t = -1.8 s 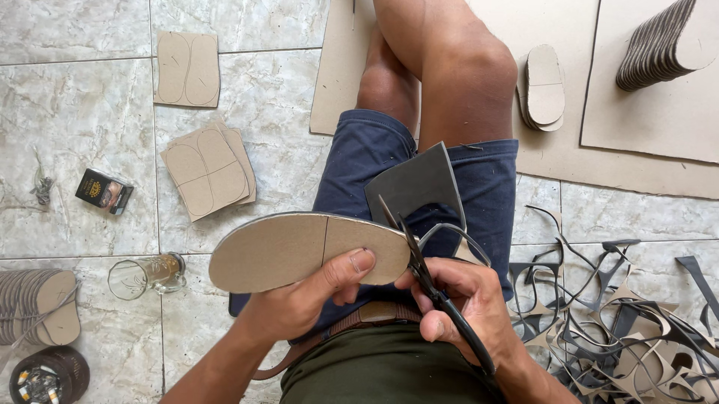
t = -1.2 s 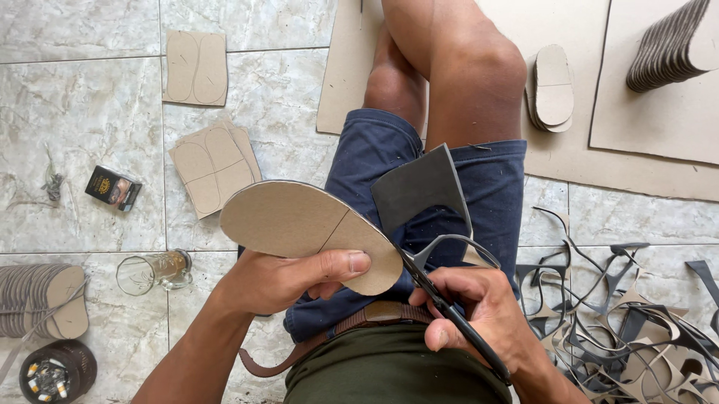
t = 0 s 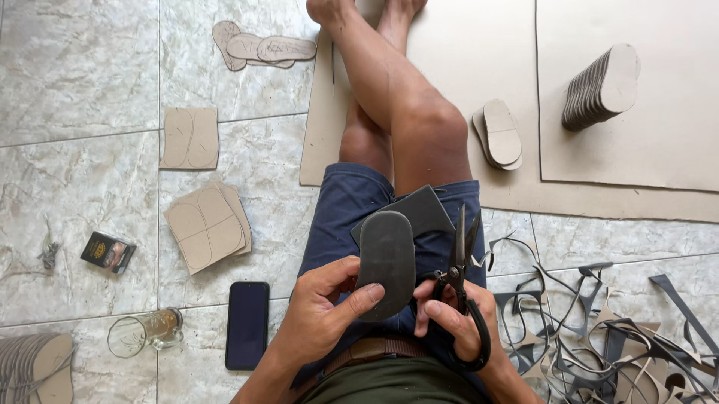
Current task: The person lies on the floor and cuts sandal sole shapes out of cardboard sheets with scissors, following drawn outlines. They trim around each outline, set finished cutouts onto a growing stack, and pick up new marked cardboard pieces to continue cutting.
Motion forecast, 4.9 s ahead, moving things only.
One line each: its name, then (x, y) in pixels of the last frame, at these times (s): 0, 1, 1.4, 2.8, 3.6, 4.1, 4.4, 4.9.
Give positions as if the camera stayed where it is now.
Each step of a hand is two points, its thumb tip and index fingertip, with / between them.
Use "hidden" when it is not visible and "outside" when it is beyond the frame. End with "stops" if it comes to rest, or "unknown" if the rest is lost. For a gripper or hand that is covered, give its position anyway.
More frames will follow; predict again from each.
black scissors: (460, 286) (532, 211) (479, 259) (427, 326) (418, 319) (424, 310) (418, 315) (419, 313)
cardboard sole cutout with dark backing: (385, 265) (504, 135) stops
dark-backed cardboard piece with one sole outline: (416, 213) (418, 213) (360, 233) (375, 340) (334, 344) (313, 289) (313, 307) (309, 296)
left hand: (379, 294)/(386, 273) (395, 239)/(397, 197) (337, 218)/(338, 198) (370, 292)/(385, 294) (366, 304)/(378, 309) (404, 314)/(384, 287) (368, 290)/(382, 294) (358, 286)/(366, 290)
right hand: (429, 302)/(420, 292) (512, 200)/(512, 205) (464, 266)/(455, 265) (400, 336)/(394, 310) (402, 347)/(392, 319) (413, 346)/(398, 319) (415, 344)/(389, 295) (417, 351)/(391, 306)

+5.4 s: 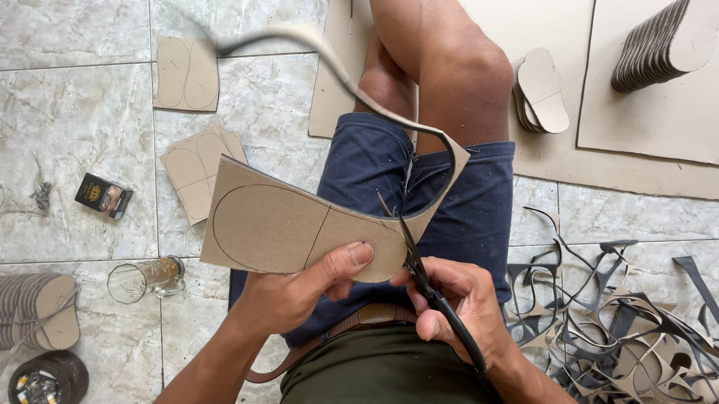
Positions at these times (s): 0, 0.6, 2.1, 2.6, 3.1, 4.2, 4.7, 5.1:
black scissors: (426, 283) (422, 293) (444, 310) (443, 306) (437, 299) (438, 280) (432, 289) (425, 286)
dark-backed cardboard piece with one sole outline: (309, 232) (309, 219) (378, 265) (397, 294) (384, 308) (335, 251) (326, 266) (314, 265)
thin dark-backed cardboard offcut: hidden hidden (487, 244) (484, 242) (471, 240) (477, 228) (470, 229) (463, 240)
left hand: (360, 250)/(362, 259) (359, 259)/(354, 259) (365, 251)/(382, 260) (383, 272)/(396, 287) (378, 275)/(397, 280) (388, 268)/(386, 245) (365, 256)/(376, 252) (359, 262)/(367, 260)
right hand: (422, 327)/(396, 282) (427, 338)/(398, 293) (405, 306)/(418, 294) (409, 319)/(404, 276) (414, 310)/(403, 284) (415, 312)/(414, 290) (422, 325)/(409, 295) (420, 334)/(403, 300)

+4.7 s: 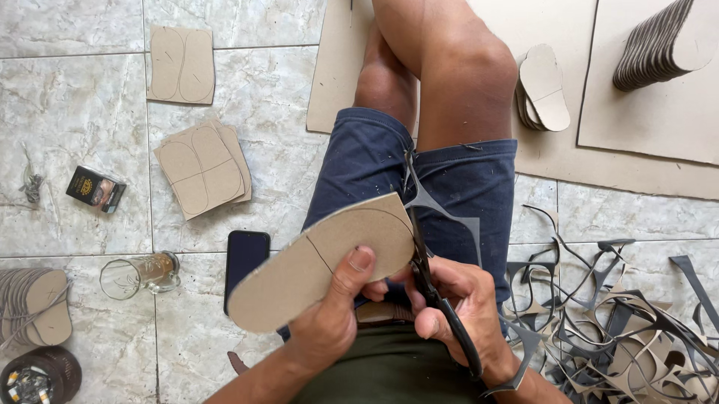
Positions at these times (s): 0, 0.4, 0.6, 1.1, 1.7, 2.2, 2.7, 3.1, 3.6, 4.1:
black scissors: (430, 287) (423, 285) (427, 288) (421, 288) (424, 301) (448, 286) (451, 257) (441, 278) (467, 247) (456, 241)
dark-backed cardboard piece with one sole outline: (324, 264) (311, 262) (322, 269) (308, 256) (311, 252) (355, 269) (369, 231) (384, 237) (372, 230) (420, 268)
left hand: (363, 254)/(374, 250) (357, 260)/(365, 258) (360, 269)/(368, 274) (350, 267)/(359, 266) (348, 279)/(347, 275) (361, 244)/(366, 209) (353, 240)/(368, 222) (370, 247)/(386, 226) (362, 239)/(369, 229) (410, 272)/(398, 203)
right hand: (421, 325)/(407, 293) (418, 333)/(400, 297) (425, 330)/(413, 305) (420, 339)/(403, 302) (422, 352)/(420, 317) (417, 323)/(414, 299) (425, 273)/(414, 265) (409, 279)/(415, 273) (443, 263)/(427, 253) (440, 264)/(409, 257)

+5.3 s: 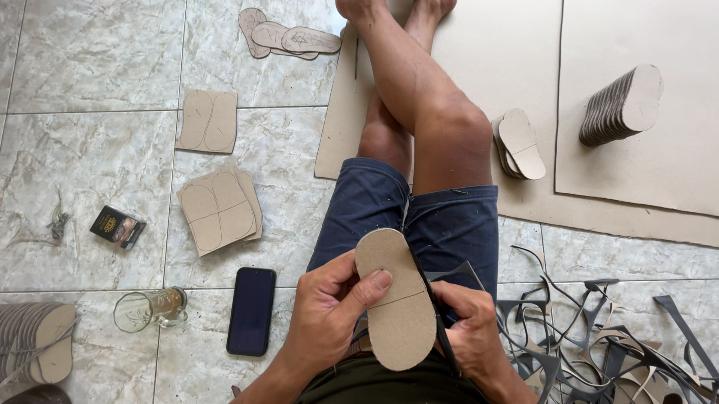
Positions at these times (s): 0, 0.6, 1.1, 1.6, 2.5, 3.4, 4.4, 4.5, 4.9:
black scissors: (436, 309) (538, 304) (631, 166) (489, 212) (412, 256) (419, 242) (409, 292) stops
dark-backed cardboard piece with one sole outline: (395, 299) (458, 262) (602, 131) (522, 143) stops
cardboard sheet with two sole outlines: (217, 211) (217, 211) (217, 211) (217, 211) (218, 212) (331, 224) (346, 178) (354, 184) (350, 186)
thin dark-backed cardboard offcut: (465, 272) (452, 288) (444, 298) (632, 316) hidden hidden hidden hidden hidden
left hand: (384, 278)/(396, 264) (417, 305)/(423, 254) (399, 307)/(392, 291) (564, 332)/(579, 297) (272, 219)/(255, 202) (377, 273)/(336, 228) (361, 244)/(375, 254) (364, 248)/(378, 259) (360, 251)/(373, 266)
right hand: (410, 319)/(416, 292) (472, 310)/(487, 297) (598, 161)/(594, 180) (465, 227)/(469, 237) (393, 277)/(407, 254) (402, 267)/(397, 252) (408, 318)/(380, 276) (415, 320)/(378, 282) (397, 329)/(394, 294)

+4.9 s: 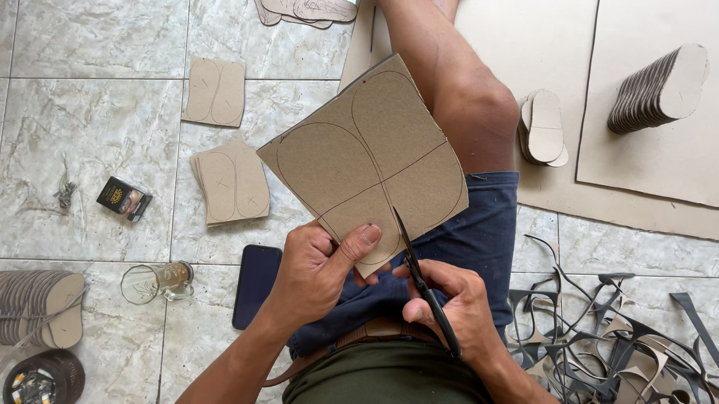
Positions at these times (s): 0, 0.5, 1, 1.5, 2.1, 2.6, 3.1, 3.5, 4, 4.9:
black scissors: (420, 281) (428, 291) (430, 291) (429, 295) (438, 290) (438, 298) (433, 295) (431, 297) (435, 297) (430, 301)
cardboard sheet with two sole outlines: (364, 165) (378, 205) (384, 212) (380, 227) (394, 239) (397, 258) (389, 277) (382, 288) (370, 306) (328, 264)
left hand: (371, 234)/(383, 249) (372, 245)/(379, 264) (376, 255)/(385, 276) (367, 236)/(375, 249) (379, 251)/(391, 256) (379, 250)/(393, 255) (380, 256)/(392, 266) (381, 261)/(393, 273) (389, 271)/(397, 284) (390, 264)/(399, 269)
right hand: (404, 314)/(402, 278) (403, 300)/(406, 287) (404, 300)/(409, 287) (412, 311)/(411, 296) (403, 307)/(405, 276) (417, 307)/(417, 292) (412, 312)/(412, 301) (412, 315)/(413, 302) (418, 316)/(413, 290) (411, 327)/(404, 294)

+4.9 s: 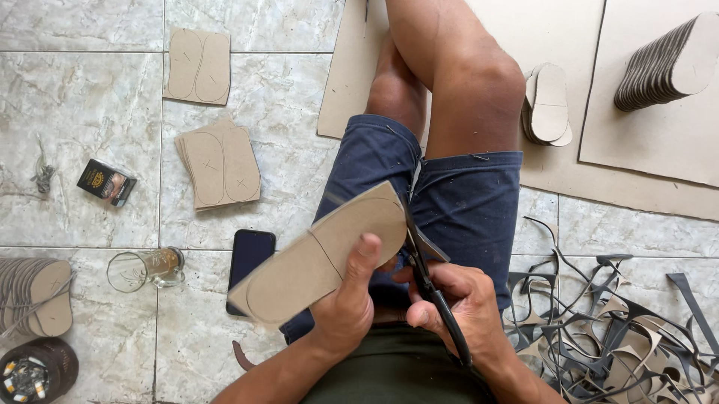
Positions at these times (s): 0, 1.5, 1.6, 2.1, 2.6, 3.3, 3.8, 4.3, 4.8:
black scissors: (427, 286) (426, 290) (425, 290) (423, 292) (427, 293) (428, 298) (441, 308) (453, 316) (452, 312)
cardboard sheet with two sole outlines: (321, 254) (316, 256) (313, 254) (323, 204) (332, 214) (353, 231) (385, 266) (402, 292) (412, 307)
left hand: (386, 250)/(396, 254) (366, 263)/(375, 257) (367, 264)/(375, 258) (345, 219)/(349, 209) (330, 222)/(339, 218) (351, 235)/(358, 241) (378, 264)/(396, 266) (389, 266)/(402, 250) (393, 272)/(410, 259)
right hand: (407, 313)/(401, 278) (413, 333)/(407, 293) (414, 335)/(402, 300) (418, 339)/(396, 297) (427, 340)/(402, 293) (409, 334)/(419, 316) (404, 327)/(410, 299) (415, 324)/(407, 276) (426, 322)/(411, 286)

